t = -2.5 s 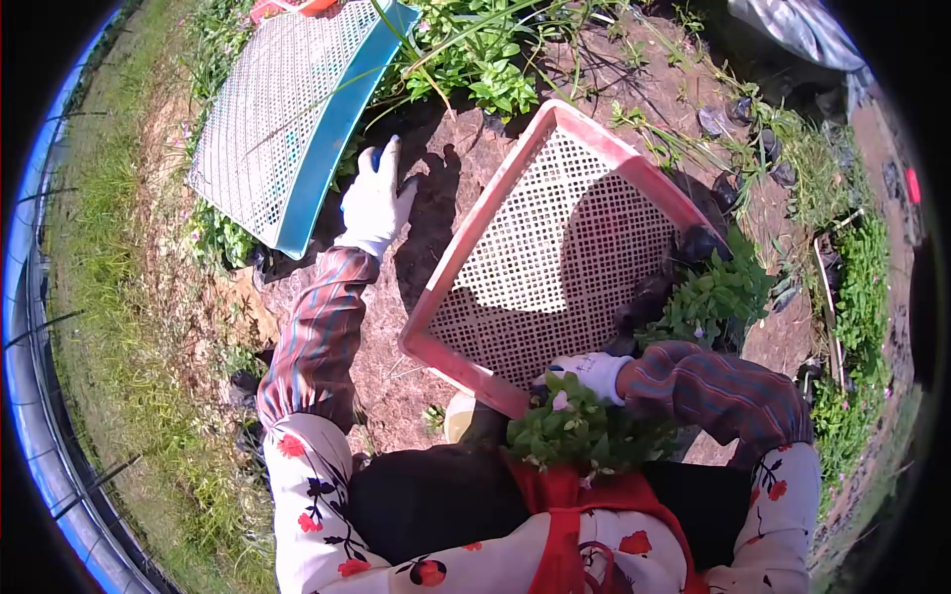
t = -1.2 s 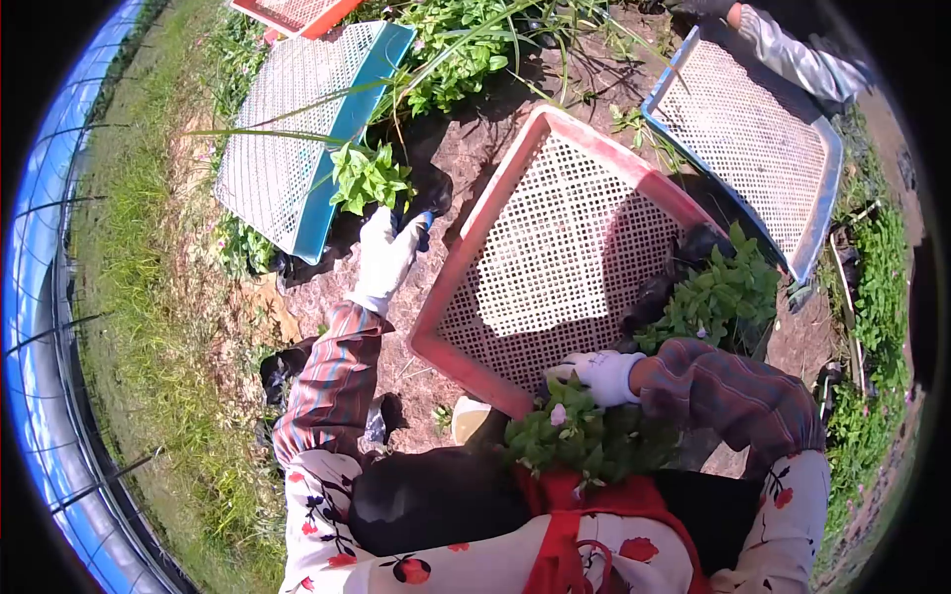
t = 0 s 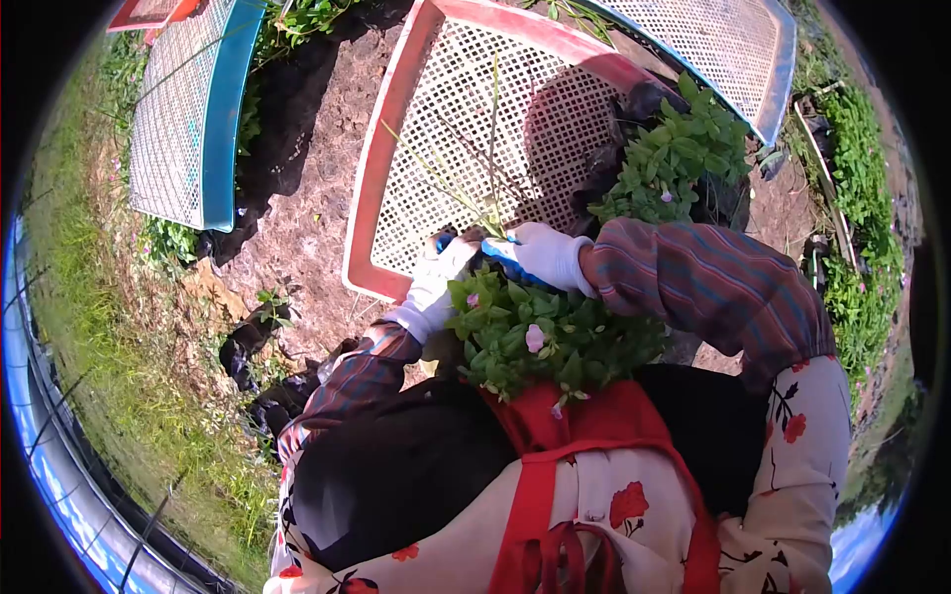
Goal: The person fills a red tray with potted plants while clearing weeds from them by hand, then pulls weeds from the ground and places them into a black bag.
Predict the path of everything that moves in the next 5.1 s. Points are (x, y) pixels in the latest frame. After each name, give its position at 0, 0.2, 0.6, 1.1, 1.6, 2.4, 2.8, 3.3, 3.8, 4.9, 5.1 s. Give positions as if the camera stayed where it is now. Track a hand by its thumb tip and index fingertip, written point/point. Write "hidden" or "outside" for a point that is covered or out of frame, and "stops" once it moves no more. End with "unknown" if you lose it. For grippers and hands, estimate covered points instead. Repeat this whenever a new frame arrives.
teal mesh tray: (193, 116) (193, 116) (193, 116) (176, 113) (88, 220) hidden hidden hidden hidden hidden hidden
thin grass weed: (478, 186) (548, 130) hidden hidden hidden hidden hidden hidden hidden hidden hidden
potted plant with pale pink flower: hidden hidden hidden hidden hidden (227, 154) (231, 148) (298, 157) (488, 263) (472, 251) (472, 251)
black plastic pot: hidden hidden hidden hidden hidden hidden hidden (204, 215) (204, 215) (199, 226) (207, 250)
left hand: (476, 273)/(479, 245) (472, 268)/(474, 250) (457, 310)/(456, 267) (158, 244)/(171, 210) (137, 474)/(120, 429) (274, 154)/(259, 148) (275, 155)/(256, 141) (352, 181)/(342, 166) (327, 214)/(317, 190) (229, 206)/(221, 192) (229, 242)/(227, 238)
right hand: (493, 249)/(503, 264) (547, 187)/(560, 220) (786, 239)/(780, 239) (727, 138)/(711, 133) (499, 233)/(502, 215) (477, 275)/(473, 270) (511, 215)/(516, 224) (534, 146)/(530, 159) (495, 228)/(477, 227) (494, 223)/(493, 226) (499, 223)/(496, 227)

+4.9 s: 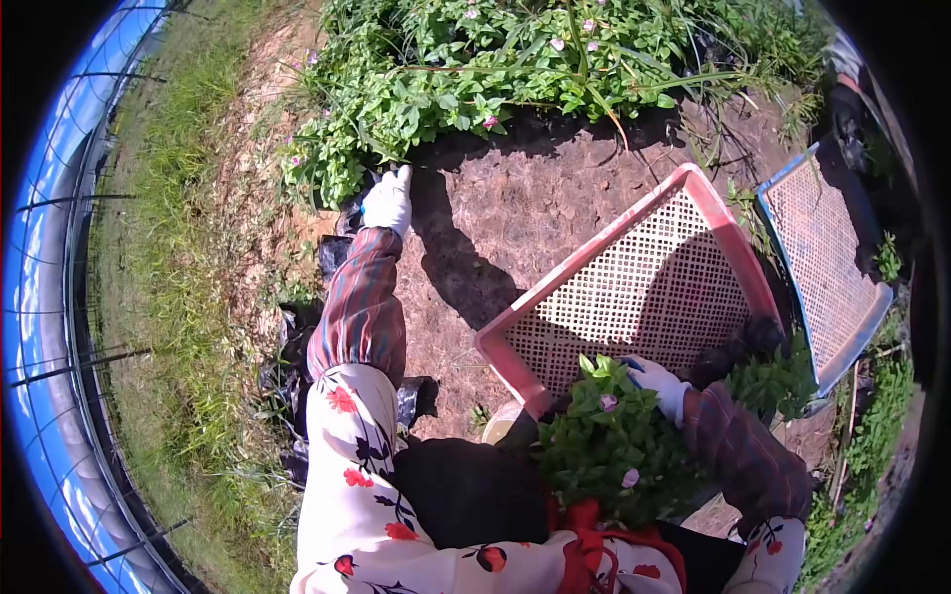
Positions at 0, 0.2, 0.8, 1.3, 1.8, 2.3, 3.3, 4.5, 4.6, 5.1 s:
black plastic pot: (371, 190) (358, 214) (331, 307) (331, 307) (331, 307) hidden hidden hidden hidden hidden
small black pot with seedling: hidden hidden (392, 177) (273, 292) (283, 286) stops
small yellowish potted plant: hidden hidden hidden hidden hidden (345, 176) (448, 223) (648, 366) (649, 363) (647, 351)
left hand: (405, 192)/(405, 174) (381, 222)/(379, 216) (415, 187)/(400, 183) (327, 261)/(318, 242) (306, 285)/(298, 282) (381, 183)/(365, 160) (443, 259)/(442, 254) (502, 140)/(507, 120) (505, 149)/(503, 125) (514, 161)/(516, 134)
right hand: (620, 367)/(613, 366) (621, 369)/(613, 367) (620, 367)/(611, 367) (617, 369)/(610, 369) (620, 369)/(611, 367) (620, 371)/(612, 367) (653, 334)/(647, 346) (660, 398)/(665, 359) (657, 398)/(663, 361) (649, 381)/(657, 348)

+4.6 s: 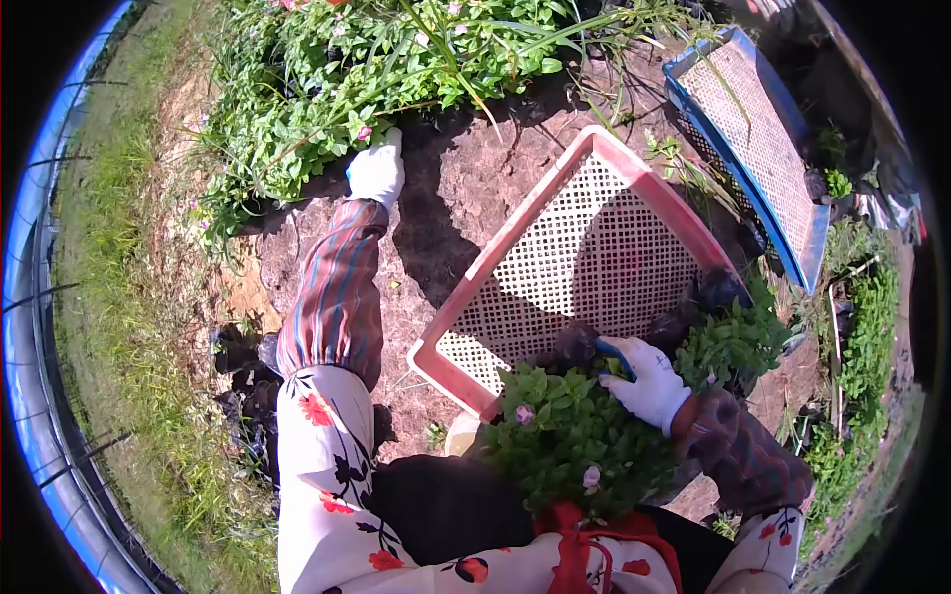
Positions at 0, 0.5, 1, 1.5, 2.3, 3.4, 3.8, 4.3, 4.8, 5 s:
potted plant with bright pink flower: (352, 141) (352, 141) (360, 143) (633, 228) (609, 347) (639, 365) (639, 365) (639, 365) hidden hidden
leafy potted plant: hidden hidden hidden hidden (305, 169) (676, 314) (661, 310) (665, 332) hidden hidden
small light green potted plant: hidden hidden hidden hidden hidden hidden (417, 110) (531, 161) (542, 199) (530, 165)
left hand: (398, 159)/(391, 135) (405, 171)/(400, 142) (393, 175)/(381, 170) (606, 284)/(610, 270) (332, 180)/(323, 179) (516, 194)/(513, 161) (440, 144)/(430, 144) (503, 181)/(508, 174) (557, 266)/(556, 255) (514, 271)/(511, 265)
right hand: (604, 385)/(605, 343) (591, 369)/(596, 330) (589, 382)/(588, 335) (715, 241)/(679, 237) (618, 319)/(601, 295) (677, 289)/(661, 266) (665, 286)/(646, 269) (615, 239)/(619, 181) (560, 216)/(557, 156) (575, 165)/(574, 125)

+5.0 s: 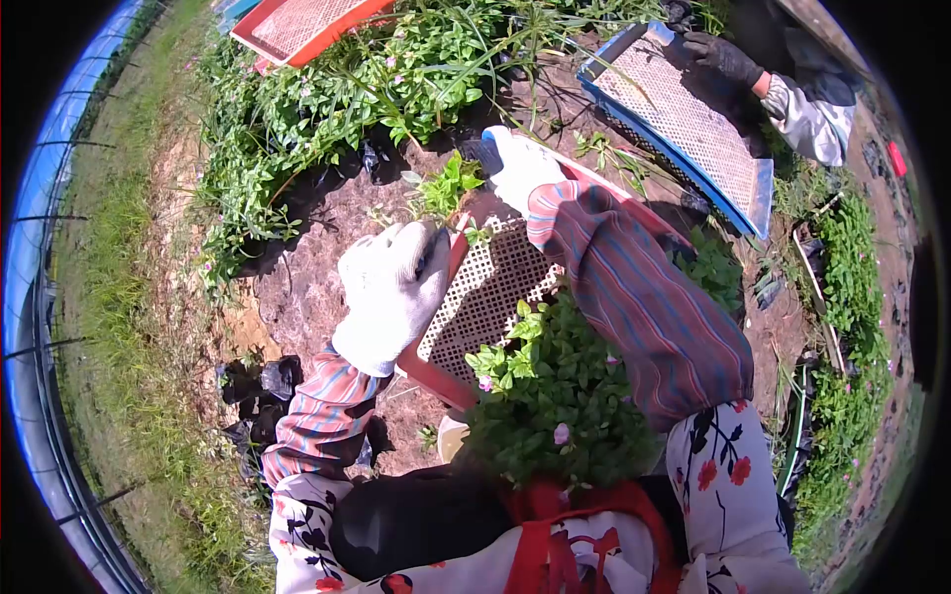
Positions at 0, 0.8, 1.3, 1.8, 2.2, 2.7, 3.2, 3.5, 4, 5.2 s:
small light green potted plant: (458, 175) (630, 255) (633, 251) (621, 281) hidden hidden hidden hidden hidden hidden
round-leaved potted plant: hidden (413, 128) (413, 128) (520, 169) (522, 210) (515, 220) (468, 332) (505, 250) (510, 185) (589, 256)
long grass weed with roots: hidden (389, 113) (389, 113) (415, 105) (486, 101) (458, 135) (489, 237) (277, 210) (321, 251) (321, 251)
left hand: (437, 243)/(433, 237) (426, 166)/(413, 140) (443, 156)/(439, 154) (531, 209)/(535, 196) (495, 218)/(490, 203) (475, 215)/(482, 221) (448, 292)/(457, 290) (278, 242)/(299, 245) (549, 241)/(558, 182) (492, 117)/(478, 112)
right hand: (499, 170)/(492, 137) (627, 249)/(616, 223) (633, 236)/(623, 216) (571, 178)/(547, 168) (542, 225)/(520, 222) (495, 261)/(482, 250) (487, 334)/(477, 306) (513, 270)/(516, 255) (560, 199)/(552, 172) (616, 252)/(600, 213)

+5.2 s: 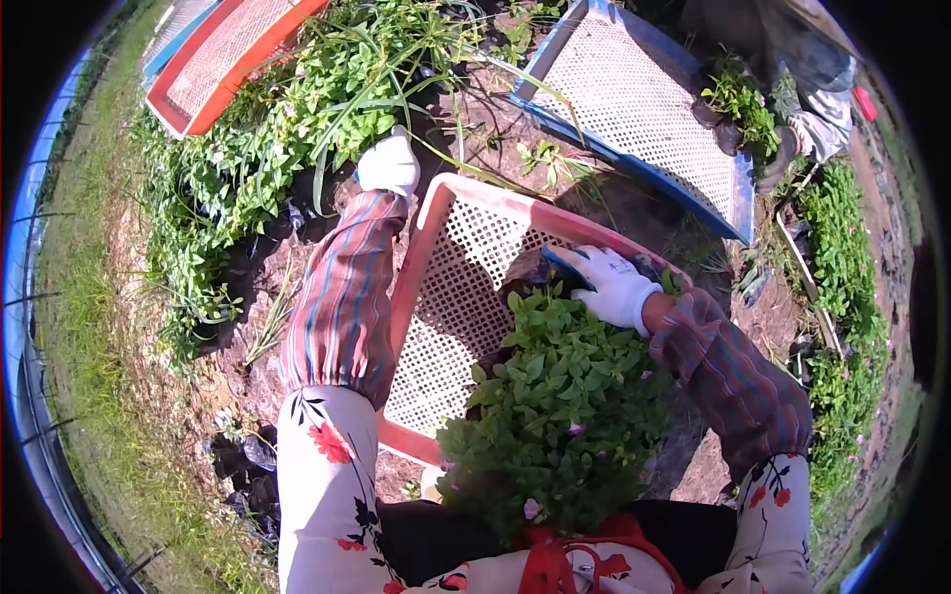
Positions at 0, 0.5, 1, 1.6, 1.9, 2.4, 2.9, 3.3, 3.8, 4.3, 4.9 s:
tall leafy potted plant: (379, 122) (388, 141) (606, 268) (574, 271) (578, 249) (579, 244) (579, 246) (581, 247) (577, 255) (573, 255) (555, 236)
yellow-green potted plant: hidden hidden hidden hidden hidden (360, 108) (368, 125) (368, 145) (415, 416) (416, 400) (416, 400)
broad-leaved potted plant: hidden hidden hidden hidden hidden hidden hidden hidden hidden (315, 154) (313, 252)
left hand: (418, 148)/(402, 144) (391, 177)/(384, 180) (576, 259)/(585, 243) (574, 290)/(582, 265) (402, 191)/(402, 164) (382, 133)/(375, 126) (385, 161)/(381, 146) (373, 183)/(365, 175) (407, 468)/(406, 461) (344, 182)/(327, 155) (348, 279)/(338, 260)
right hand: (577, 292)/(554, 248) (580, 295)/(554, 250) (583, 316)/(568, 283) (569, 249)/(557, 228) (579, 248)/(562, 220) (575, 250)/(559, 219) (570, 239)/(555, 218) (567, 233)/(561, 222) (584, 255)/(577, 248) (574, 242)/(551, 214) (569, 212)/(562, 203)

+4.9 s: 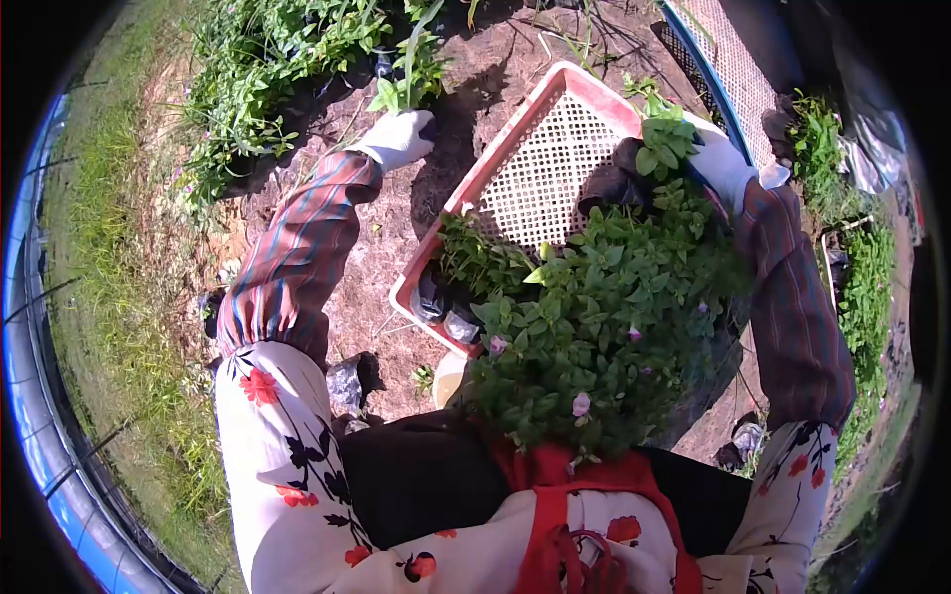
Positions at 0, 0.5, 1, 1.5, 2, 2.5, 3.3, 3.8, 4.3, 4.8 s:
tall leafy potted plant: (654, 151) (671, 183) (671, 183) hidden hidden hidden hidden hidden hidden hidden
yellow-green potted plant: (468, 270) (469, 271) (410, 290) (398, 307) stops
broad-leaved potted plant: (409, 89) (433, 98) (433, 98) (433, 98) (433, 98) (433, 98) (433, 98) (449, 97) (570, 198) (503, 261)
leafy potted plant: hidden hidden hidden (317, 64) (327, 96) (462, 265) (453, 262) (456, 266) hidden hidden
small leafy potted plant: hidden hidden (369, 49) (369, 49) (369, 49) (369, 49) (365, 40) (374, 107) (507, 159) (473, 242)
left hand: (431, 130)/(426, 110) (442, 328)/(454, 304) (418, 341)/(426, 331) (352, 94)/(342, 72) (358, 129)/(349, 123) (394, 203)/(400, 190) (378, 87)/(381, 62) (416, 140)/(423, 115) (485, 205)/(492, 196) (443, 62)/(449, 30)
right hand: (670, 137)/(662, 130) (511, 218)/(498, 199) (453, 272)/(457, 267) (437, 311)/(449, 295) (485, 222)/(485, 219) (472, 245)/(466, 242) (477, 250)/(468, 246) (477, 253)/(467, 248) (592, 114)/(567, 114) (497, 215)/(490, 210)

